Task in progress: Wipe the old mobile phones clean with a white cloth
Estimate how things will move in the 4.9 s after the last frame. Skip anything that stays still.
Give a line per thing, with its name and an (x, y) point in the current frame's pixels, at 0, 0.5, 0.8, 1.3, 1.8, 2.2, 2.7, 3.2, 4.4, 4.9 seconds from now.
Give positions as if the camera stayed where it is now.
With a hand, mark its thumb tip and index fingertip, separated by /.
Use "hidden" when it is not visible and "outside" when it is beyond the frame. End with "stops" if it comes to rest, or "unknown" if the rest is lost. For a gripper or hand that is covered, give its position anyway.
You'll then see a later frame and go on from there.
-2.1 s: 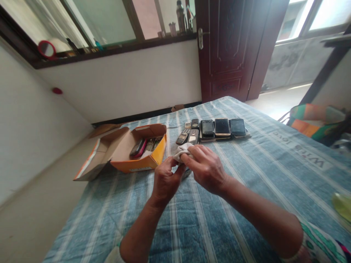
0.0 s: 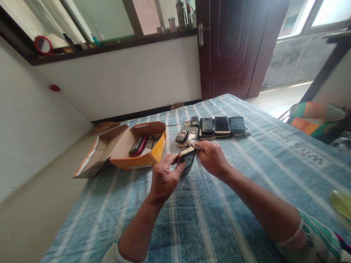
black phone with gold keypad: (186, 161) (185, 161) (184, 162) (183, 162) (186, 173) (187, 179) (189, 176) (186, 177) stops
white cloth: (193, 145) (194, 148) (193, 150) (190, 145) (188, 149) (190, 158) (192, 154) (189, 161) (190, 162) (187, 160)
left hand: (184, 162)/(183, 158) (182, 162)/(182, 159) (182, 162)/(181, 158) (181, 162)/(180, 158) (184, 162)/(184, 163) (182, 166)/(183, 171) (194, 178)/(186, 169) (187, 184)/(185, 165) (184, 185)/(186, 167) (184, 184)/(186, 172)
right hand: (200, 150)/(192, 152) (199, 154)/(190, 154) (199, 154)/(190, 157) (196, 150)/(187, 145) (190, 158)/(189, 158) (194, 166)/(191, 166) (197, 159)/(192, 158) (193, 166)/(191, 167) (196, 167)/(193, 170) (192, 165)/(190, 168)

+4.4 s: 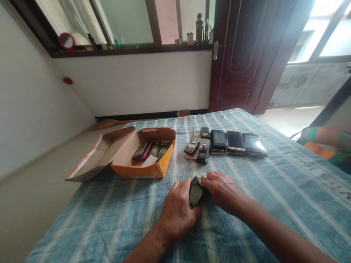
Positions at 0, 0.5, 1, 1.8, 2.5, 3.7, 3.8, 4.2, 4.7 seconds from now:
white cloth: (201, 178) (197, 175) (208, 185) (216, 190) (223, 187) (199, 179) (200, 178) (202, 180) (204, 181)
left hand: (193, 206)/(196, 184) (194, 205)/(197, 189) (194, 205)/(197, 189) (194, 206)/(196, 190) (196, 204)/(198, 190) (198, 208)/(199, 183) (198, 210)/(199, 183) (201, 210)/(197, 177) (201, 206)/(193, 175)
right hand: (208, 186)/(203, 188) (203, 182)/(200, 185) (216, 193)/(208, 195) (219, 191)/(212, 196) (222, 187)/(215, 177) (204, 186)/(201, 192) (205, 186)/(201, 191) (209, 188)/(205, 192) (209, 189)/(207, 193)

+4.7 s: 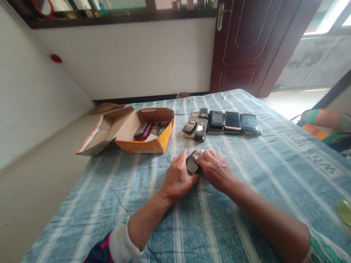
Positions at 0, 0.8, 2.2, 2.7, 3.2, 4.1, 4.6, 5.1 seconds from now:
black phone with gold keypad: (192, 166) (191, 164) (185, 173) (188, 170) (185, 173) (186, 171) (189, 168) (188, 167)
white cloth: (198, 156) (197, 160) (189, 159) (195, 151) (187, 157) (191, 153) (199, 148) (196, 149)
left hand: (195, 174)/(188, 150) (196, 173)/(188, 151) (189, 179)/(180, 158) (189, 180)/(181, 158) (190, 178)/(181, 158) (189, 178)/(180, 158) (188, 181)/(181, 160) (188, 177)/(180, 158)
right hand: (202, 162)/(200, 165) (200, 166)/(200, 170) (189, 167)/(187, 167) (197, 158)/(193, 158) (186, 168)/(187, 168) (189, 164)/(190, 164) (201, 154)/(197, 154) (197, 155)/(194, 156)

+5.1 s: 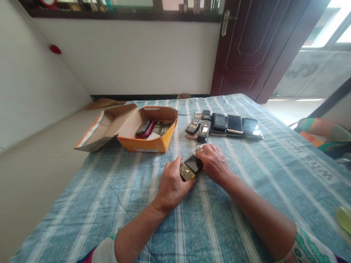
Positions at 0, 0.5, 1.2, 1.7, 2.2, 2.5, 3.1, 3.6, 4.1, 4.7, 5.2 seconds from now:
black phone with gold keypad: (191, 168) (189, 166) (188, 166) (191, 162) (193, 162) (192, 162) (189, 165) (189, 165) (197, 154) (190, 163) (191, 163)
white cloth: (199, 150) (194, 150) (192, 154) (197, 162) (206, 155) (199, 158) (195, 151) (194, 152) (185, 158) (198, 149) (197, 153)
left hand: (190, 178)/(183, 158) (192, 170)/(185, 153) (192, 173)/(186, 154) (191, 174)/(186, 153) (190, 175)/(186, 154) (191, 173)/(185, 153) (191, 173)/(184, 154) (191, 172)/(185, 154) (188, 172)/(183, 154) (191, 172)/(184, 153) (192, 172)/(184, 153)
right hand: (200, 156)/(197, 157) (192, 161)/(191, 162) (192, 164)/(190, 164) (198, 171)/(194, 172) (211, 160)/(204, 161) (201, 167)/(196, 168) (196, 161)/(192, 161) (194, 162)/(190, 163) (185, 171)/(183, 172) (198, 158)/(194, 159) (199, 162)/(195, 163)

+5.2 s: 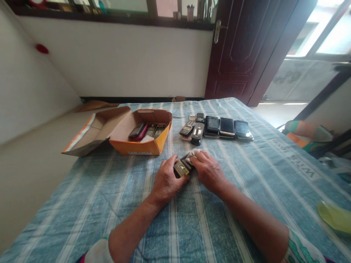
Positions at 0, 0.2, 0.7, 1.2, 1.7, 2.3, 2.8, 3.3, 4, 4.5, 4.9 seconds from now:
white cloth: (191, 156) (187, 162) (194, 157) (192, 155) (193, 156) (193, 160) (191, 161) (194, 155) (192, 153) (184, 160) (184, 162)
right hand: (193, 164)/(189, 165) (188, 172)/(183, 174) (196, 166)/(190, 168) (196, 162)/(190, 163) (197, 163)/(191, 164) (195, 170)/(188, 170) (193, 172)/(188, 171) (197, 163)/(192, 163) (193, 162)/(189, 162) (187, 168)/(183, 169) (187, 172)/(183, 174)

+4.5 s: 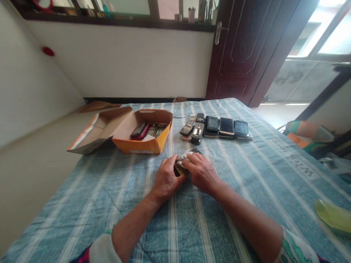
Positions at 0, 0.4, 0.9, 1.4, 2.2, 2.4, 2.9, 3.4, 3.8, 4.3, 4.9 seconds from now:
black phone with gold keypad: (183, 166) (184, 163) (185, 163) (183, 165) (187, 162) (188, 162) (189, 165) (191, 165) (191, 165) (191, 166) (194, 171)
white cloth: (184, 159) (184, 160) (192, 155) (186, 158) (194, 160) (188, 166) (193, 163) (198, 176) (204, 168) (206, 167) (206, 157)
left hand: (185, 172)/(180, 157) (185, 172)/(180, 157) (185, 173)/(180, 156) (186, 172)/(180, 157) (186, 174)/(180, 157) (186, 177)/(180, 159) (188, 182)/(184, 163) (188, 181)/(186, 166) (196, 189)/(197, 175) (185, 174)/(182, 154) (186, 180)/(181, 163)
right hand: (187, 167)/(183, 167) (186, 170)/(183, 172) (195, 164)/(190, 163) (187, 167)/(184, 168) (196, 169)/(192, 168) (189, 178)/(186, 179) (200, 169)/(192, 166) (207, 181)/(203, 186) (211, 171)/(206, 175) (211, 169)/(207, 174) (212, 162)/(205, 159)

